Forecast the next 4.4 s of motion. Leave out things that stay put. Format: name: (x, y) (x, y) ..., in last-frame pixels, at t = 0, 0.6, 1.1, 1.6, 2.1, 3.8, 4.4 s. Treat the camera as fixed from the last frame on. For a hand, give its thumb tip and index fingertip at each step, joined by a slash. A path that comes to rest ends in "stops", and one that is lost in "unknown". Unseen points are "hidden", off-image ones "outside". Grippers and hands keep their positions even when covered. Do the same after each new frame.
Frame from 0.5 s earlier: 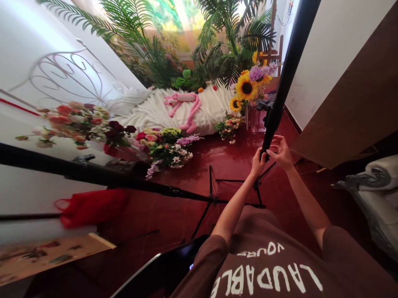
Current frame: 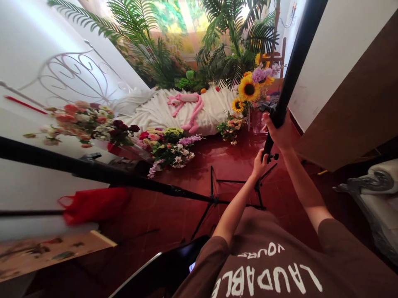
black telescopic light stand: (277, 119) (276, 122) (275, 124) (275, 128) (275, 131) (275, 132) (255, 163)
left hand: (268, 153)/(269, 151) (268, 153)/(269, 150) (268, 155)/(267, 150) (268, 156)/(267, 151) (268, 155)/(267, 150) (268, 156)/(266, 151) (206, 188)/(208, 192)
right hand: (266, 116)/(272, 107) (262, 127)/(265, 132) (259, 140)/(262, 138) (261, 146)/(265, 141) (277, 167)/(276, 156) (273, 149)/(272, 155) (269, 166)/(272, 165)

